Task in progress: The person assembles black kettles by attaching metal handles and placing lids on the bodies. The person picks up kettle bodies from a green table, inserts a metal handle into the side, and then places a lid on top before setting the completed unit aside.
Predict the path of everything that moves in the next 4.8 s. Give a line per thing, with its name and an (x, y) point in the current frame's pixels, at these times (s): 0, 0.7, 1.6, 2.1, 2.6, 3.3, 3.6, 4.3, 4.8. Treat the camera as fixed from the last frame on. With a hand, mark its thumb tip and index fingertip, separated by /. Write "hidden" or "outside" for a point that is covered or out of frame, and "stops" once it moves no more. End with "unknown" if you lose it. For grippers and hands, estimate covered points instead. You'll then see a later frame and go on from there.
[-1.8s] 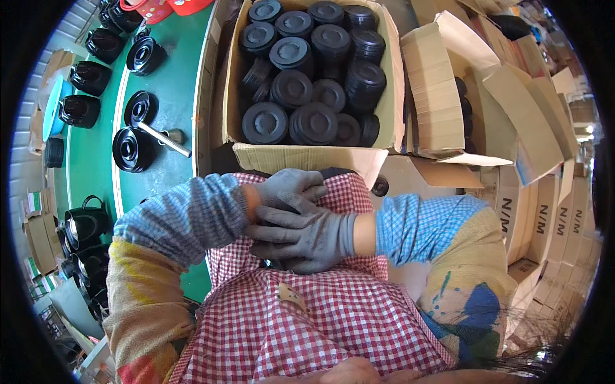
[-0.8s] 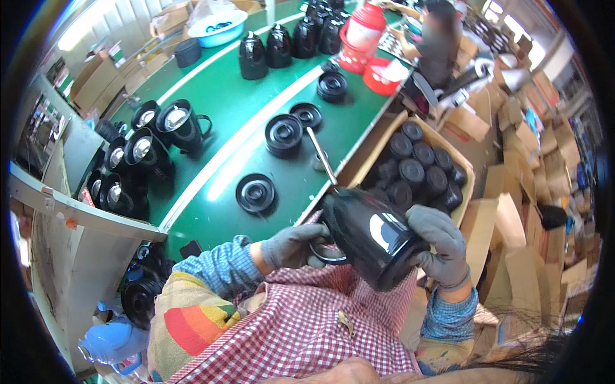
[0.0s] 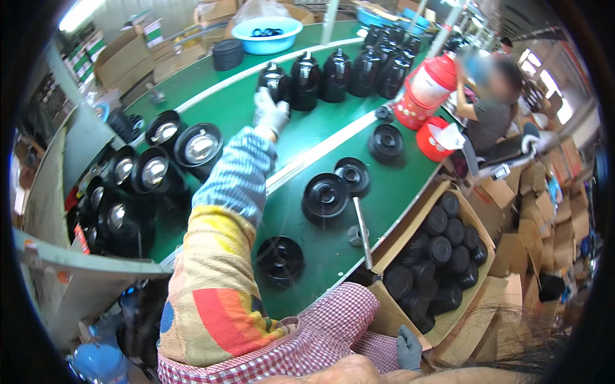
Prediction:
black kettle: (200, 152) (238, 161) (371, 370) (376, 363) (389, 377) (385, 377) stops
round black lid: (280, 260) (280, 260) (280, 260) (265, 234) (425, 350) (387, 363) stops
left hand: (284, 102)/(268, 89) (229, 192)/(227, 178) (359, 339)/(384, 337) (255, 231)/(242, 216) (407, 337)/(428, 326) (395, 354)/(393, 353) (391, 357)/(393, 355) (392, 348)/(398, 345) (384, 356)/(390, 346)
right hand: (397, 338)/(402, 328) (403, 348)/(409, 335) (374, 366)/(387, 340) (373, 363)/(384, 343) (449, 351)/(429, 330) (393, 364)/(391, 365) (392, 362)/(392, 365) (394, 364)/(409, 346) (395, 351)/(403, 335)

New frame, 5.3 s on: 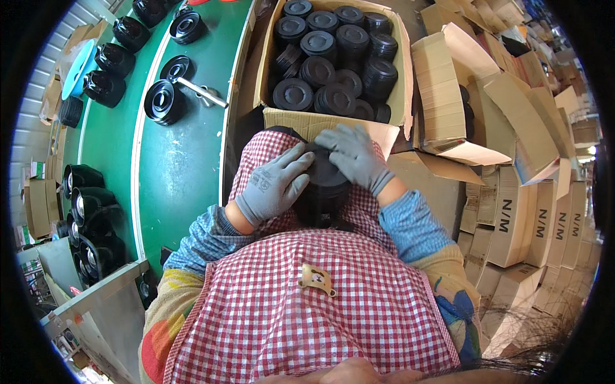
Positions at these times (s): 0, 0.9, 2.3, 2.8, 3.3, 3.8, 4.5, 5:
black kettle: (322, 192) (315, 189) (311, 186) (318, 182) (321, 176) stops
metal T-handle wrench: (203, 93) (203, 93) (203, 93) (203, 93) (203, 93) (203, 93) (217, 94) (323, 145)
left hand: (303, 174)/(310, 158) (305, 156)/(314, 146) (346, 140)/(342, 136) (341, 153)/(351, 145) (357, 149)/(356, 146) (337, 158)/(347, 150) (202, 93)/(201, 90) (316, 148)/(311, 136)
right hand: (331, 160)/(322, 139) (327, 157)/(323, 131) (313, 210)/(286, 169) (321, 194)/(302, 169) (292, 208)/(268, 187) (325, 202)/(296, 177) (335, 120)/(331, 88) (344, 147)/(330, 129)

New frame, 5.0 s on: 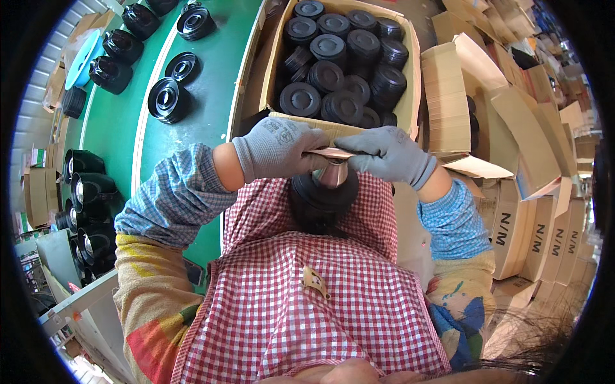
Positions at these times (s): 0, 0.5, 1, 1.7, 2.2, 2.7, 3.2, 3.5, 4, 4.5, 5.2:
black kettle: (322, 202) (322, 202) (322, 202) (322, 202) (322, 202) (322, 202) (321, 188) (315, 178) (114, 127) (100, 101) (101, 96)
black kettle: (84, 164) (84, 164) (84, 164) (84, 164) (84, 164) (84, 164) (84, 164) (84, 164) (84, 164) (84, 164) (73, 146)
round black lid: (325, 187) (327, 189) (328, 198) (327, 180) (318, 180) (338, 182) (324, 173) (318, 149) hidden hidden hidden
metal T-handle wrench: (332, 161) (342, 162) (343, 164) (342, 155) (332, 155) (335, 153) (387, 98) (380, 102) (237, 97) (198, 120) (202, 116)
left hand: (323, 163)/(319, 149) (322, 175)/(320, 158) (327, 174)/(324, 166) (310, 125)/(314, 105) (376, 217)/(376, 205) (327, 202)/(308, 203) (281, 208)/(297, 202) (300, 217)/(309, 215) (118, 150)/(123, 142) (107, 102)/(107, 110) (72, 142)/(70, 135)
right hand: (352, 163)/(339, 144) (352, 172)/(335, 153) (350, 187)/(332, 161) (363, 151)/(321, 136) (334, 134)/(307, 140) (340, 159)/(351, 153) (403, 113)/(397, 124) (392, 112)/(384, 124) (266, 97)/(270, 96) (258, 114)/(256, 99) (357, 140)/(353, 135)

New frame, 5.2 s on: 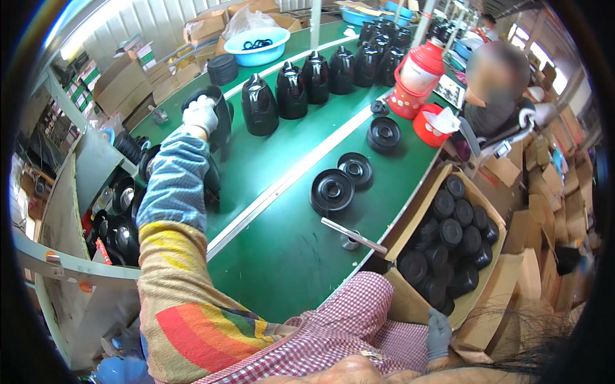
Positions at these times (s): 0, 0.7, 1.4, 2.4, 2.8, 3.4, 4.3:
black kettle: (209, 117) (418, 351) (407, 355) (423, 356) (418, 360) (413, 358) (408, 358)
round black lid: (332, 189) (332, 189) (332, 189) (445, 330) (416, 350) (414, 347) (412, 341)
left hand: (211, 113)/(214, 104) (392, 333)/(399, 330) (386, 272)/(396, 261) (440, 329)/(454, 313) (425, 334)/(424, 338) (418, 343)/(419, 341) (407, 349)/(415, 339)
right hand: (432, 319)/(431, 313) (454, 340)/(459, 315) (415, 350)/(426, 335) (462, 336)/(446, 322) (423, 355)/(420, 350) (421, 347)/(418, 345) (418, 335)/(423, 319)

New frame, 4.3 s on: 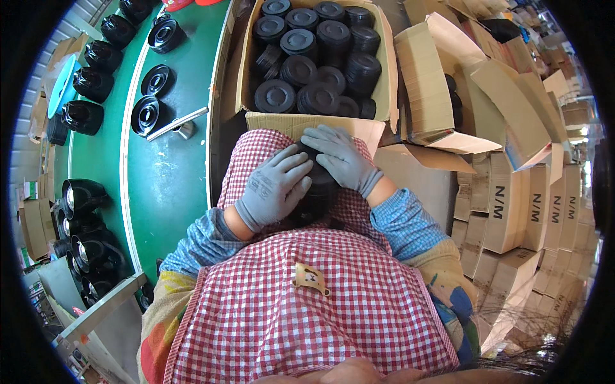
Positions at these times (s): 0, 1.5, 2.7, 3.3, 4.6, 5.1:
black kettle: (312, 192) (307, 190) (306, 183) (293, 185) (308, 183) (308, 183)
metal T-handle wrench: (180, 125) (180, 125) (180, 125) (180, 125) (316, 152) (316, 160)
left hand: (307, 182)/(310, 164) (318, 154)/(327, 147) (343, 150)/(339, 145) (341, 140)/(333, 136) (293, 148)/(300, 138) (308, 138)/(304, 142)
right hand: (322, 157)/(307, 137) (321, 198)/(293, 158) (308, 206)/(282, 185) (295, 217)/(267, 191) (341, 166)/(335, 142) (323, 179)/(307, 127)

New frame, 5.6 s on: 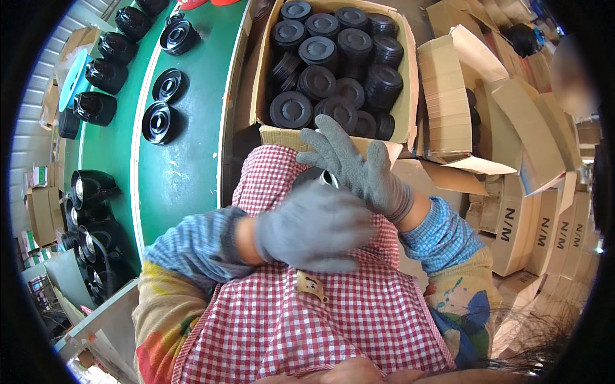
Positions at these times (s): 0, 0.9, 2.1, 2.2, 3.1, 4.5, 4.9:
black kettle: (312, 192) (312, 192) (104, 100) stops
black kettle: (93, 189) (93, 189) (93, 189) (93, 189) (84, 181) (314, 206) (314, 206)
round black lid: (159, 122) (159, 122) (159, 122) (159, 122) (159, 122) (160, 125) (305, 148)
metal T-handle wrench: (329, 182) (335, 153) (190, 153) stops
left hand: (345, 249)/(355, 222) (271, 169)/(284, 154) (110, 103)/(116, 104) (110, 100)/(116, 101) (95, 182)/(84, 177) (144, 134)/(144, 137) (275, 146)/(273, 116)
right hand: (377, 143)/(315, 121) (361, 153)/(361, 149) (241, 142)/(237, 126) (255, 140)/(251, 125) (325, 162)/(319, 151) (339, 169)/(333, 153) (345, 138)/(318, 120)

